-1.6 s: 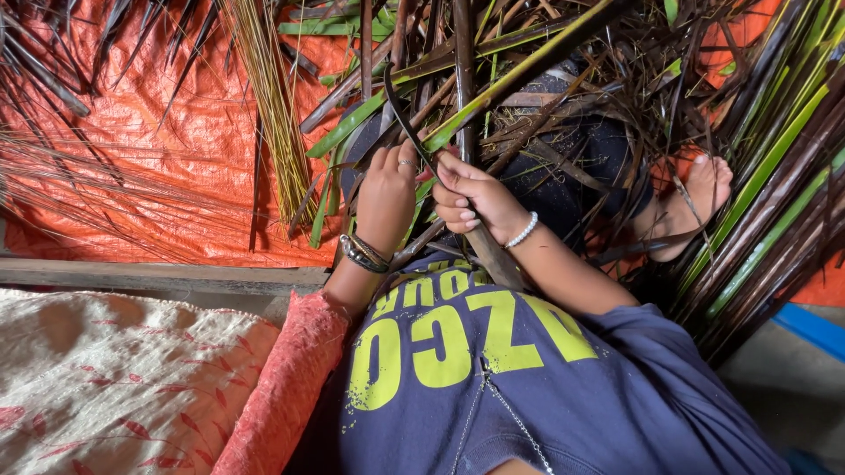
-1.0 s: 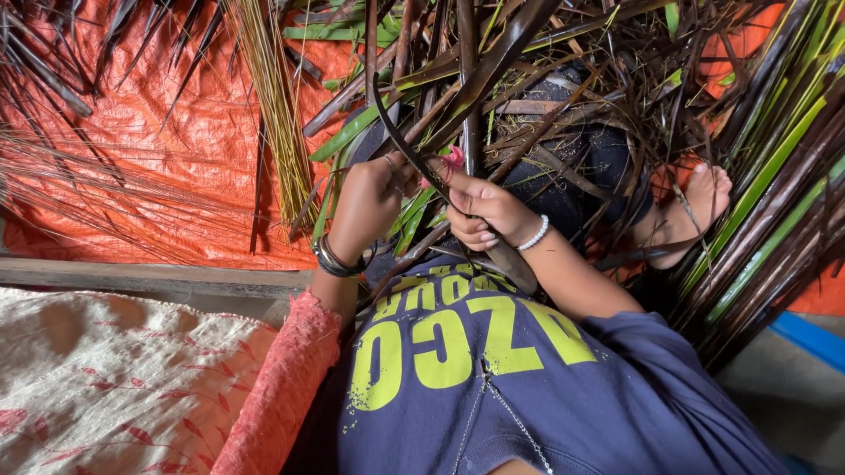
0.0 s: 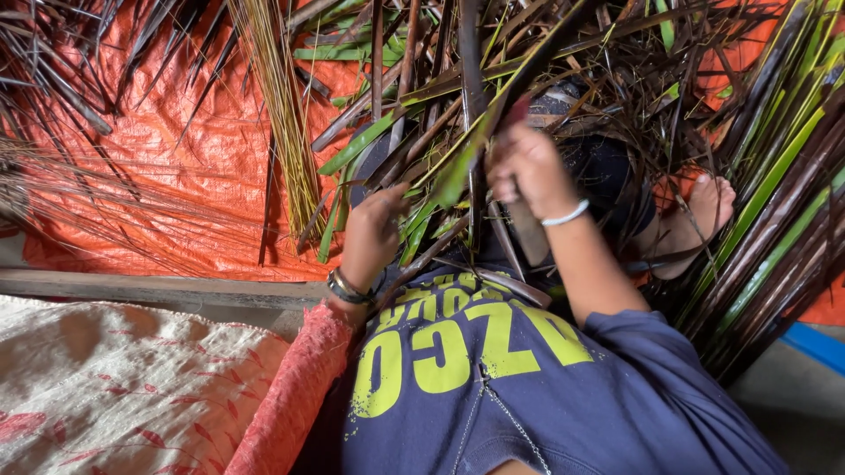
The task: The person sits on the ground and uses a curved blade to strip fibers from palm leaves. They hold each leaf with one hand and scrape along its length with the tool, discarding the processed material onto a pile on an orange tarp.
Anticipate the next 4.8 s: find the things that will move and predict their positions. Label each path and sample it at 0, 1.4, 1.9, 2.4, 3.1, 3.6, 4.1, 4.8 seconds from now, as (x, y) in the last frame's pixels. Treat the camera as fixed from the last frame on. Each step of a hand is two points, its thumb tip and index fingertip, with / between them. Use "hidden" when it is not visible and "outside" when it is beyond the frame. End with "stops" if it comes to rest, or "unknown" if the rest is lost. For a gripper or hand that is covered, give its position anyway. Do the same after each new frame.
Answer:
curved sickle with wooden handle: (494, 145) (642, 111) (637, 86) (598, 120) (463, 196) (456, 208) (449, 216) (487, 182)
green-brown palm leaf with yellow midrib: (508, 99) (429, 83) (521, 125) (525, 92) (486, 89) (518, 95) (506, 99) (516, 107)
left hand: (394, 213)/(409, 189) (402, 169)/(400, 160) (405, 209)/(399, 191) (418, 192)/(435, 181) (459, 207)/(455, 184) (441, 197)/(455, 209) (433, 207)/(444, 224) (426, 217)/(434, 237)
right hand: (502, 161)/(498, 155) (632, 87)/(645, 74) (627, 53)/(651, 28) (595, 123)/(574, 131) (471, 196)/(454, 170) (463, 209)/(437, 199) (462, 220)/(437, 209) (493, 184)/(469, 170)

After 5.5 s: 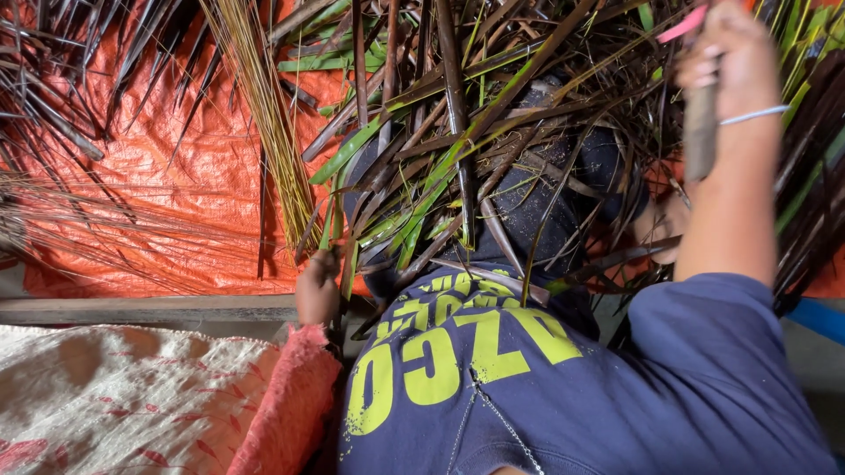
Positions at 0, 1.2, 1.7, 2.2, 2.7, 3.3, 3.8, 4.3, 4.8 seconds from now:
curved sickle with wooden handle: (705, 53) (450, 215) (461, 208) (463, 202) (461, 203) (467, 191) (487, 178) (471, 181) (525, 146)
green-brown palm leaf with yellow midrib: (515, 132) (485, 110) (499, 116) (489, 123) (479, 122) (477, 120) (484, 120) (484, 120) (512, 147)
left hand: (325, 280)/(340, 264) (435, 220)/(445, 217) (427, 225)/(443, 237) (415, 238)/(428, 246) (406, 245)/(418, 240) (423, 230)/(437, 236) (405, 236)/(417, 252) (396, 228)/(407, 248) (411, 263)/(417, 254)
right hand: (700, 34)/(716, 39) (460, 215)/(436, 197) (472, 206)/(468, 225) (469, 207)/(441, 190) (464, 203)/(435, 195) (472, 192)/(440, 180) (488, 176)/(480, 194) (480, 179)/(445, 171) (532, 145)/(499, 124)

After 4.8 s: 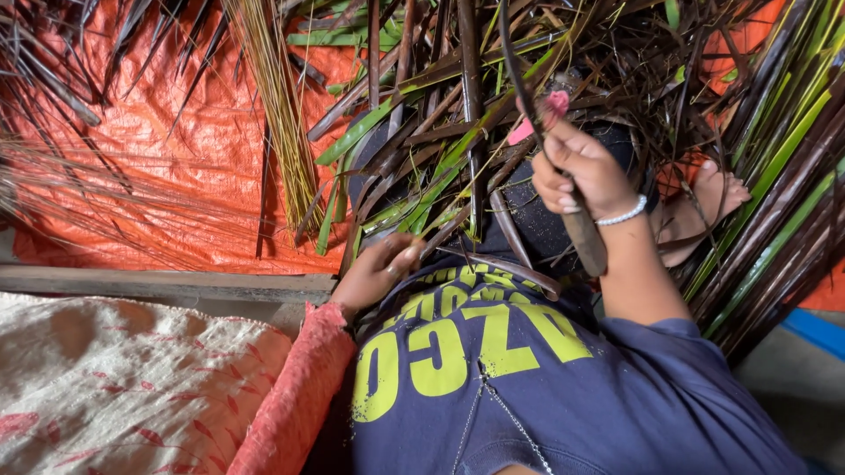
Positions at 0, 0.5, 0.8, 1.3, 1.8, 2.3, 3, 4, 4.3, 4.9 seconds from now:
curved sickle with wooden handle: (543, 139) (475, 197) (523, 146) (479, 170) (446, 221) (444, 219) (482, 192) (474, 197) (487, 178) (523, 157)
green-brown palm leaf with yellow midrib: (528, 139) (516, 107) (524, 131) (508, 122) (486, 124) (483, 129) (505, 132) (514, 127) (507, 116) (537, 124)
left hand: (415, 252)/(422, 243) (451, 202)/(454, 190) (437, 217)/(446, 212) (432, 217)/(446, 222) (428, 219)/(439, 224) (424, 218)/(426, 208) (412, 225)/(428, 235) (450, 208)/(459, 206) (426, 209)/(433, 194) (442, 214)/(453, 196)
right hand: (550, 138)/(517, 113) (488, 204)/(455, 182) (534, 144)/(497, 137) (490, 167)/(467, 184) (457, 227)/(427, 225) (457, 224)/(426, 215) (496, 197)/(455, 171) (491, 214)/(454, 179) (501, 186)/(470, 153) (532, 164)/(499, 129)

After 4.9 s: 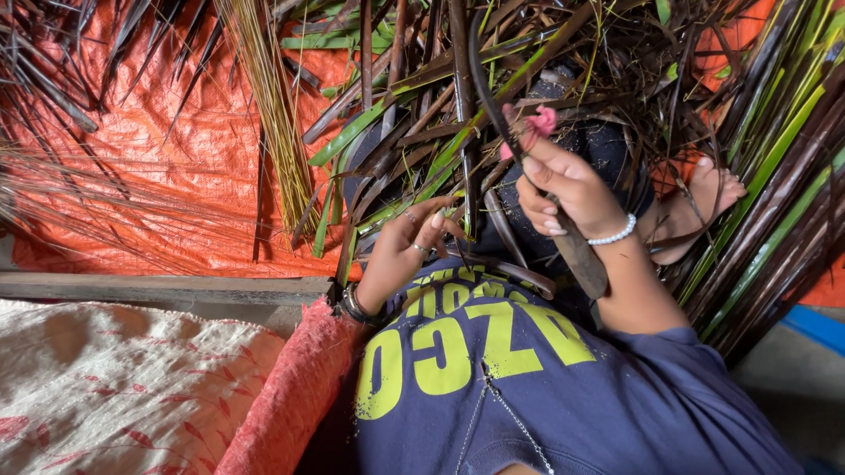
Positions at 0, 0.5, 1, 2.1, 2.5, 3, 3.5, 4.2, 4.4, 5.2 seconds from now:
curved sickle with wooden handle: (522, 158) (488, 183) (664, 141) (456, 183) (479, 158) (497, 166) (541, 130) (445, 244) (461, 194) (540, 130)
green-brown palm leaf with yellow midrib: (535, 125) (524, 117) (500, 113) (469, 78) (529, 82) (540, 105) (538, 107) (408, 129) (457, 124) (492, 132)
left hand: (442, 217)/(453, 198) (454, 199)/(463, 219) (405, 208)/(417, 220) (444, 203)/(443, 191) (429, 188)/(426, 184) (429, 202)/(432, 229) (415, 217)/(416, 245) (386, 142)/(383, 141) (392, 140)/(381, 157) (430, 183)/(427, 147)
right hand: (530, 165)/(497, 130) (507, 187)/(466, 173) (678, 136)/(667, 156) (470, 192)/(445, 154) (487, 165)/(465, 131) (500, 175)/(500, 189) (533, 142)/(550, 155) (461, 250)/(433, 202) (467, 206)/(449, 169) (541, 139)/(530, 158)

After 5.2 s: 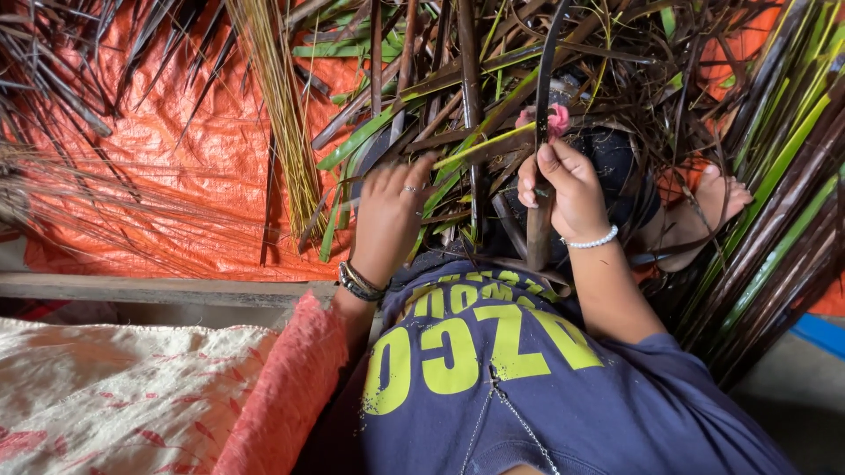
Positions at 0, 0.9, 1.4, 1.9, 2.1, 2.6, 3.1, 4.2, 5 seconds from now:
curved sickle with wooden handle: (541, 139) (565, 125) (542, 139) (499, 173) (476, 208) (499, 198) (492, 186) (485, 213) (636, 137)
green-brown palm leaf with yellow midrib: (495, 140) (520, 165) (509, 168) (497, 173) (501, 188) (486, 159) (487, 173) (494, 177) (453, 207)
left hand: (433, 189)/(430, 154) (458, 231)/(471, 232) (446, 238)/(457, 222) (463, 235)/(467, 219) (469, 222)/(474, 212) (455, 217)/(467, 221) (455, 227)/(467, 237) (450, 244)/(455, 252) (381, 225)/(403, 213)
right hand: (543, 147)/(532, 165) (570, 125)/(562, 93) (543, 153)/(534, 135) (502, 172)/(500, 188) (488, 212)/(474, 218) (500, 201)/(501, 211) (498, 193)/(505, 201) (491, 221)/(466, 214) (641, 144)/(636, 126)

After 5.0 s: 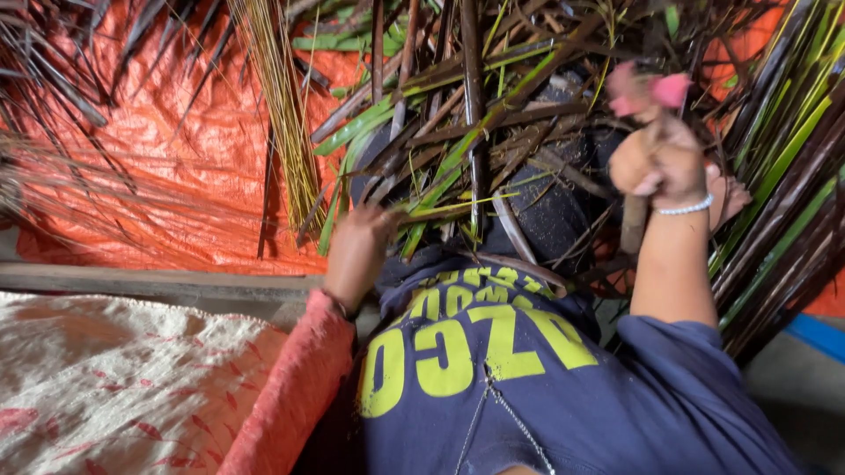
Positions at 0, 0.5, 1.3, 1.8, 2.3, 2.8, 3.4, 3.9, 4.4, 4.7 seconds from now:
curved sickle with wooden handle: (643, 139) (451, 231) (467, 193) (536, 148) (766, 117) (826, 200) (611, 138) (567, 144) (472, 184) (449, 202)
green-brown palm leaf with yellow midrib: (456, 206) (414, 127) (448, 116) (506, 134) (365, 152) (267, 90) hidden hidden hidden hidden
dark brown folded palm leaf: (474, 108) (474, 108) (474, 108) (474, 108) (474, 108) (474, 108) (469, 115) (388, 96) (498, 86) (501, 92)
left hand: (382, 223)/(405, 211) (426, 167)/(451, 156) (419, 174)/(413, 143) (390, 216)/(406, 208) (341, 233)/(344, 218) (272, 157)/(267, 143) (489, 218)/(466, 209) (365, 180)/(373, 173) (449, 203)/(440, 183) (438, 195)/(444, 206)
right hand: (647, 146)/(643, 127) (468, 234)/(447, 246) (475, 199)/(454, 164) (542, 151)/(520, 130) (783, 105)/(793, 126) outside (619, 128)/(616, 104) (571, 141)/(560, 113) (478, 184)/(458, 172) (453, 198)/(441, 208)

